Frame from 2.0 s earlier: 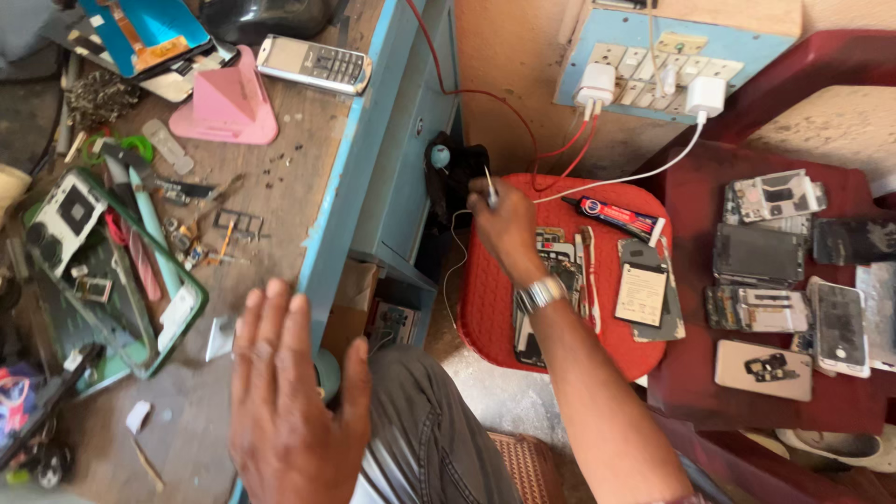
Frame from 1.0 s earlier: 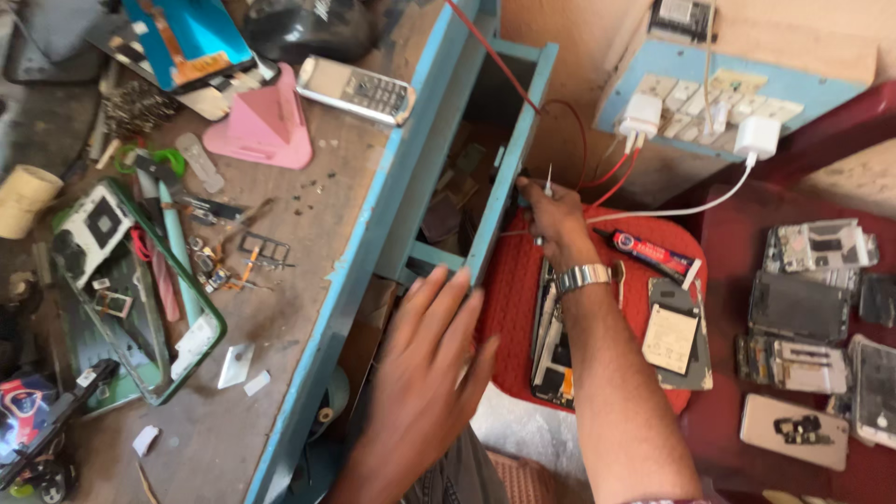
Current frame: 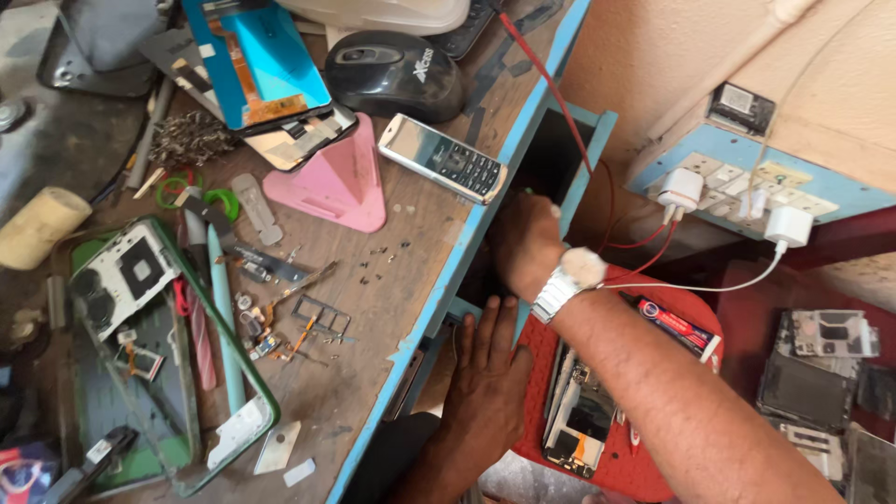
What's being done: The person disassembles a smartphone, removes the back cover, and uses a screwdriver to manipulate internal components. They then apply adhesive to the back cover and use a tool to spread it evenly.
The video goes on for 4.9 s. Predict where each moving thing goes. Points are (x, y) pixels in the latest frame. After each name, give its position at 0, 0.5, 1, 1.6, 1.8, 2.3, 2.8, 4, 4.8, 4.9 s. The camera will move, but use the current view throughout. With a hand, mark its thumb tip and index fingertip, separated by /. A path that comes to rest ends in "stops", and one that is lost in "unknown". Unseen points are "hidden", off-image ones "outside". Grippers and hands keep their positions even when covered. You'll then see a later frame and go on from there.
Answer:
small precision screwdriver: hidden hidden hidden hidden (514, 270) outside hidden hidden (439, 241) (364, 202)
light blue wooden drawer: (543, 203) (551, 214) (554, 216) (541, 208) (546, 214) (626, 218) (571, 266) (551, 259) (553, 213) (563, 203)
left hand: (515, 385)/(521, 358) (522, 403)/(524, 361) (522, 401)/(526, 362) (526, 393)/(524, 358) (531, 397)/(528, 362) (558, 406)/(555, 371) (542, 397)/(545, 374) (537, 389)/(534, 363) (536, 349)/(531, 327) (538, 346)/(531, 323)
right hand: (503, 240)/(509, 238) (497, 271)/(494, 261) (502, 270)/(505, 265) (500, 273)/(510, 269) (545, 280)/(548, 271) outside unknown

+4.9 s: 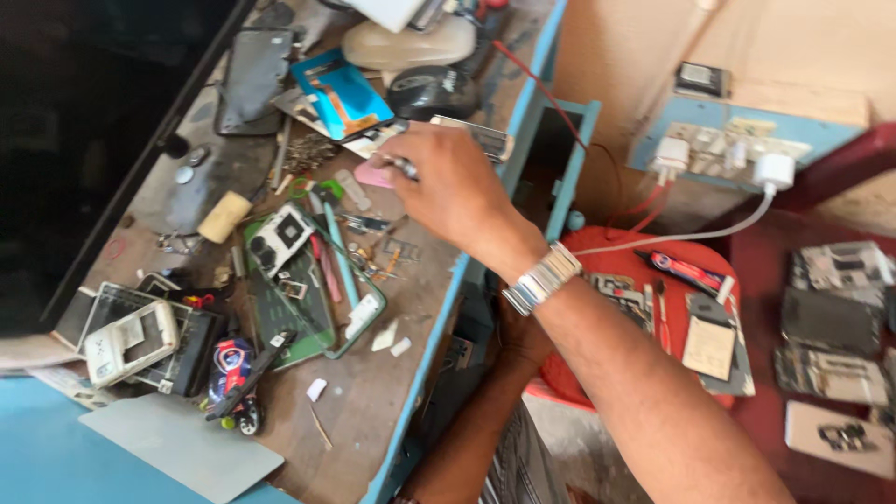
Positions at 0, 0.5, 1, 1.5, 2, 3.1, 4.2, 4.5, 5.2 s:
small precision screwdriver: (402, 165) (306, 146) (307, 146) (295, 147) (274, 147) (370, 134) (442, 153) (454, 146) (460, 136)
light blue wooden drawer: (557, 175) (552, 173) (553, 177) (552, 171) (552, 170) (550, 145) (552, 227) (537, 235) (534, 233)
thin metal pin: hidden hidden hidden hidden hidden hidden (410, 188) (418, 177) (420, 146)
right hand: (390, 173)/(382, 160) (332, 149)/(317, 146) (323, 157)/(316, 142) (325, 144)/(307, 132) (309, 140)/(302, 130) (355, 164)/(352, 161) (417, 185)/(425, 178) (429, 176)/(434, 172) (441, 150)/(436, 146)

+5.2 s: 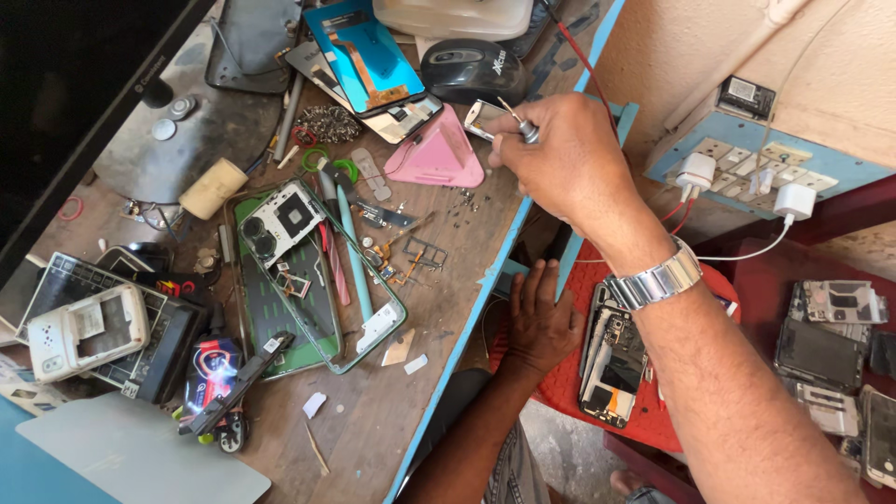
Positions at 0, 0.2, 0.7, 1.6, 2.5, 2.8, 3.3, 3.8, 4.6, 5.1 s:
small precision screwdriver: (525, 127) (524, 130) (458, 233) (512, 178) (497, 176) (498, 167) (513, 175) (508, 181) (501, 182) (499, 169)
light blue wooden drawer: (557, 235) (557, 235) (582, 178) (599, 132) stops
thin metal pin: (479, 132) (477, 134) (416, 278) stops
right hand: (502, 141)/(493, 133) (498, 143)/(492, 135) (433, 238)/(442, 230) (507, 187)/(491, 178) (493, 185)/(476, 171) (490, 181)/(485, 164) (505, 187)/(489, 183) (503, 189)/(486, 181) (496, 188)/(478, 178) (498, 180)/(478, 172)

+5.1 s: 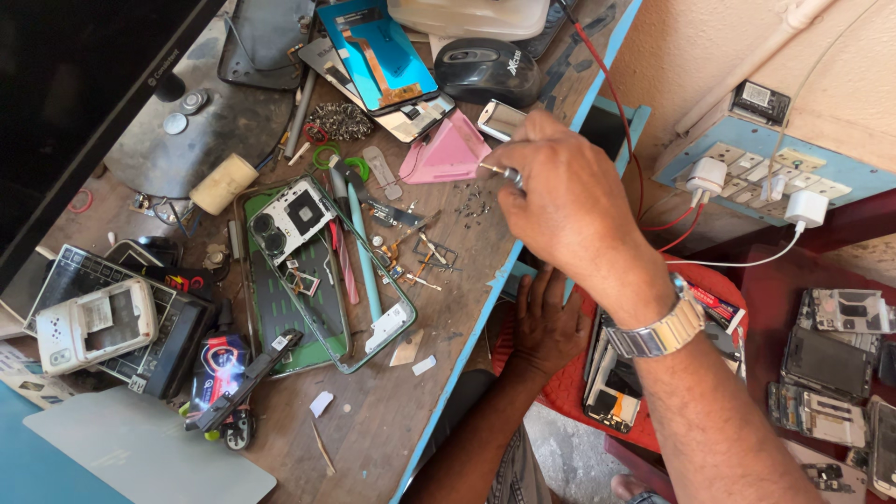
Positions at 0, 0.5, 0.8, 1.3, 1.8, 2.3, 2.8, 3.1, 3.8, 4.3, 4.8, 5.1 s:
small precision screwdriver: (510, 174) (514, 208) (502, 211) (488, 206) (561, 183) (562, 165) (540, 172) (622, 230) (676, 362) (507, 226) (507, 226) (437, 157)
light blue wooden drawer: (609, 140) (606, 146) (601, 148) (604, 152) (601, 129) (605, 128) (610, 141) (575, 195) (582, 211) (587, 189) (600, 171) (589, 162)
left hand: (578, 306)/(576, 291) (577, 310)/(577, 284) (579, 307)/(576, 282) (580, 305)/(575, 282) (574, 304)/(571, 291) (574, 303)/(571, 290) (575, 306)/(572, 289) (573, 305)/(571, 292) (588, 323)/(576, 286) (581, 312)/(565, 299) (580, 303)/(566, 292) (581, 302)/(569, 290)
right hand: (508, 185)/(488, 177) (513, 216)/(483, 210) (500, 221)/(481, 212) (479, 216)/(487, 207) (505, 161)/(515, 184) (516, 167)/(512, 178) (526, 173)/(542, 171) (600, 225)/(608, 255) (625, 336)/(636, 336) (485, 214)/(497, 209) (478, 213)/(488, 207) (408, 151)/(417, 140)

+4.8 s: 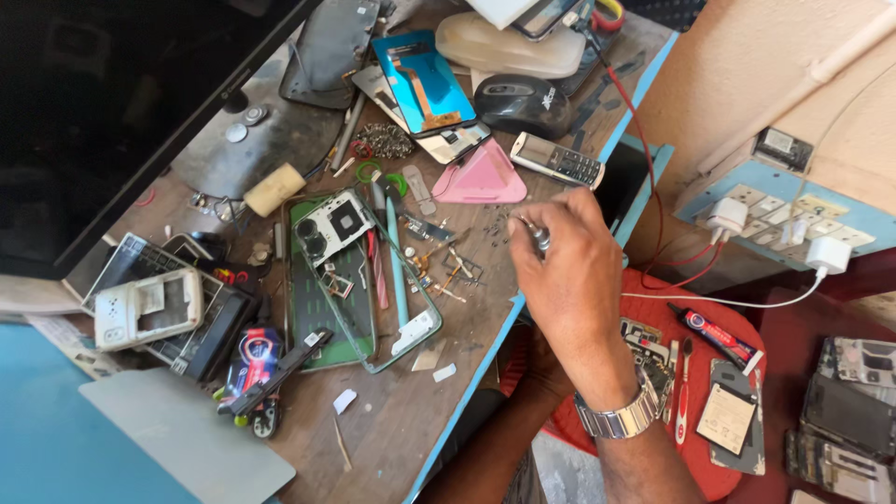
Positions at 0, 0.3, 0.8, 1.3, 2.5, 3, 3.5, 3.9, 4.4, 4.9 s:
small precision screwdriver: (538, 235) (479, 168) (393, 129) (380, 125) (515, 131) (556, 176) (573, 163) (568, 192) (568, 198) (576, 196)
light blue wooden drawer: (627, 196) (612, 183) (601, 179) (595, 180) (569, 251) stops
right hand: (512, 221)/(521, 216) (454, 160)/(462, 152) (392, 148)/(392, 122) (394, 137)/(395, 129) (475, 149)/(489, 141) (530, 188)/(533, 178) (546, 173)/(541, 168) (550, 200)/(542, 189) (557, 200)/(541, 188) (563, 201)/(549, 191)

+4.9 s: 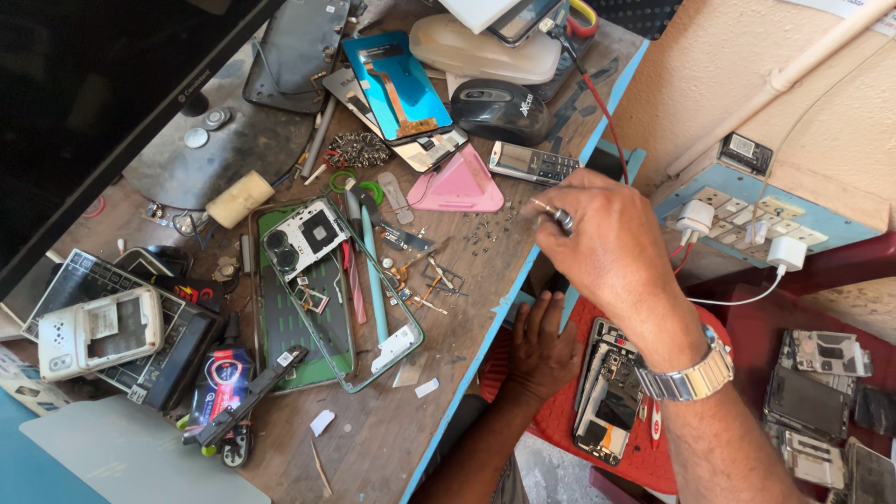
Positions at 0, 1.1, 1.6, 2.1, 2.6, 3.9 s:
small precision screwdriver: (559, 217) (519, 215) (592, 227) outside outside outside
light blue wooden drawer: (556, 274) (605, 179) (572, 235) (615, 266) (697, 416) (697, 416)
left hand: (574, 333)/(569, 326) (575, 330)/(574, 308) (573, 329)/(571, 321) (564, 338)/(562, 324) outside outside
right hand: (546, 221)/(531, 211) (510, 221)/(525, 215) (574, 224)/(581, 223) outside outside outside

